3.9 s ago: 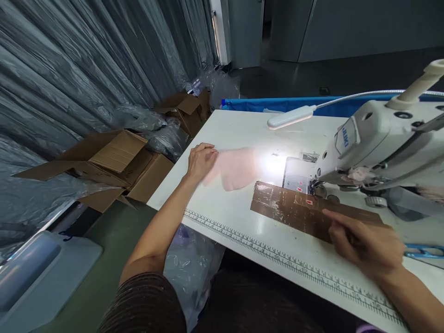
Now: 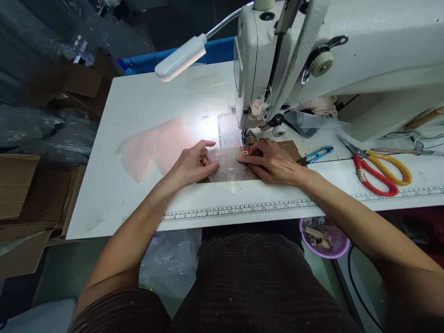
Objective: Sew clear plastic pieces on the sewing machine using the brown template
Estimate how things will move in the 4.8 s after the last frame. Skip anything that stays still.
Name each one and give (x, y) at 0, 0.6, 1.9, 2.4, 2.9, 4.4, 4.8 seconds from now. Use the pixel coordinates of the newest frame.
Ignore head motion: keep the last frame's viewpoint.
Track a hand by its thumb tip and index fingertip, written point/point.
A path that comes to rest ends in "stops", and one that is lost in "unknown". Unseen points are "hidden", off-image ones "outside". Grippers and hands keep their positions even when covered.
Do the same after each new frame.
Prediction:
clear pinkish plastic piece: (228, 164) (228, 163) (235, 164) (237, 159) (236, 159) (238, 155) (239, 155)
left hand: (220, 167)/(217, 148) (222, 160)/(214, 143) (234, 160)/(236, 156) (238, 155)/(243, 141) (237, 156)/(244, 143) (238, 157)/(241, 150) (231, 155)/(234, 152)
right hand: (252, 165)/(238, 160) (254, 160)/(240, 155) (255, 170)/(241, 170) (254, 163)/(241, 159) (254, 163)/(239, 159) (255, 159)/(243, 149) (265, 149)/(256, 149)

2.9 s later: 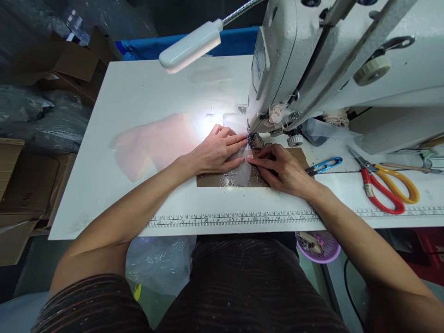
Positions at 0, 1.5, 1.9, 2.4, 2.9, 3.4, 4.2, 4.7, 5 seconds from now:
clear pinkish plastic piece: (241, 164) (243, 159) (244, 160) (245, 161) (246, 164) (250, 158) (247, 159) (248, 154) (249, 153)
left hand: (242, 160)/(250, 146) (243, 162)/(246, 154) (237, 160)/(239, 157) (244, 171)/(246, 171) (245, 169)/(244, 170) (247, 168)/(246, 169) (243, 177)/(244, 172) (241, 170)/(247, 164) (244, 159)/(249, 160)
right hand: (259, 169)/(244, 164) (261, 165)/(249, 154) (273, 156)/(263, 155) (269, 154)/(260, 154) (263, 162)/(249, 156) (267, 157)/(253, 151) (262, 166)/(248, 161) (266, 159)/(253, 150) (271, 154)/(259, 151)

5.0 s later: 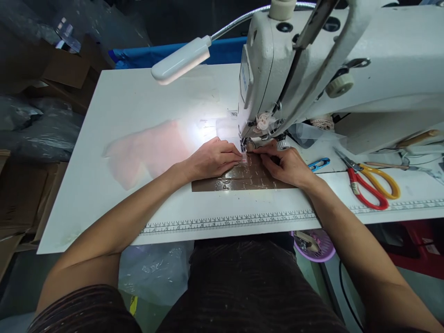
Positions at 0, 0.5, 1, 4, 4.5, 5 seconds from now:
left hand: (237, 163)/(243, 163) (238, 163)/(241, 164) (238, 168)/(241, 166) (203, 100)/(203, 88) (182, 127)/(187, 127) (201, 108)/(199, 109)
right hand: (263, 157)/(252, 154) (263, 158)/(251, 155) (256, 166)/(243, 160) unknown

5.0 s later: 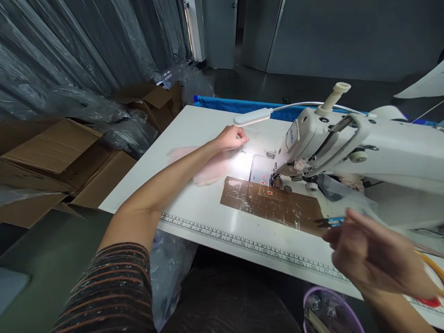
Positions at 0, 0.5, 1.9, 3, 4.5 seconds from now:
clear pinkish plastic piece: hidden hidden (83, 144) (265, 198) (255, 197)
left hand: (247, 142)/(245, 142) (214, 163)/(204, 165) (72, 132)/(79, 148) (248, 191)/(251, 179) (248, 195)/(247, 180)
right hand: (326, 225)/(331, 201) (278, 211)/(267, 199) (213, 188)/(210, 166) (284, 192)/(288, 192) (275, 204)/(264, 195)

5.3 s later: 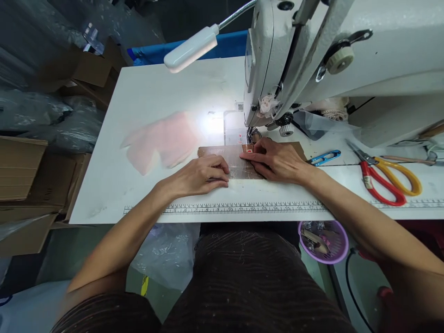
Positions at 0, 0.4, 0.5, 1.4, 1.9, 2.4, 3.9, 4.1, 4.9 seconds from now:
left hand: (228, 185)/(228, 185) (233, 182)/(234, 182) (231, 186)/(235, 181) (235, 185)/(236, 189) (233, 184)/(235, 186) (232, 184)/(233, 186) (240, 156)/(240, 148) (242, 148)/(242, 144) (242, 153)/(246, 144)
right hand: (254, 162)/(241, 157) (256, 161)/(242, 156) (256, 161)/(242, 155) (256, 163)/(242, 152) (258, 165)/(242, 157) (264, 161)/(248, 153) (257, 166)/(244, 164) (259, 159)/(246, 155) (258, 160)/(246, 156)

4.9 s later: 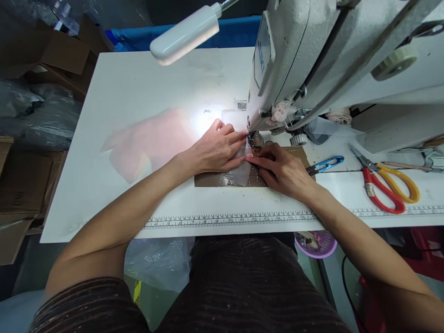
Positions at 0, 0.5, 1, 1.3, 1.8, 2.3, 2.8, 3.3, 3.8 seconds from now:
clear pinkish plastic piece: (239, 164) (240, 163) (243, 166) (243, 163) (241, 156) (244, 159) stops
left hand: (243, 158)/(246, 147) (246, 160)/(245, 146) (243, 166)/(245, 161) (245, 163)/(244, 154) (243, 154)/(240, 143) (243, 167)/(243, 169) (243, 169)/(247, 168) (244, 161)/(246, 162) (245, 168)/(246, 169)
right hand: (261, 166)/(247, 161) (261, 166)/(246, 162) (262, 166)/(247, 160) (258, 164)/(248, 153) (272, 159)/(261, 147) (268, 154)/(257, 154) (269, 156)/(258, 154) (268, 156)/(256, 152) (264, 163)/(249, 155)

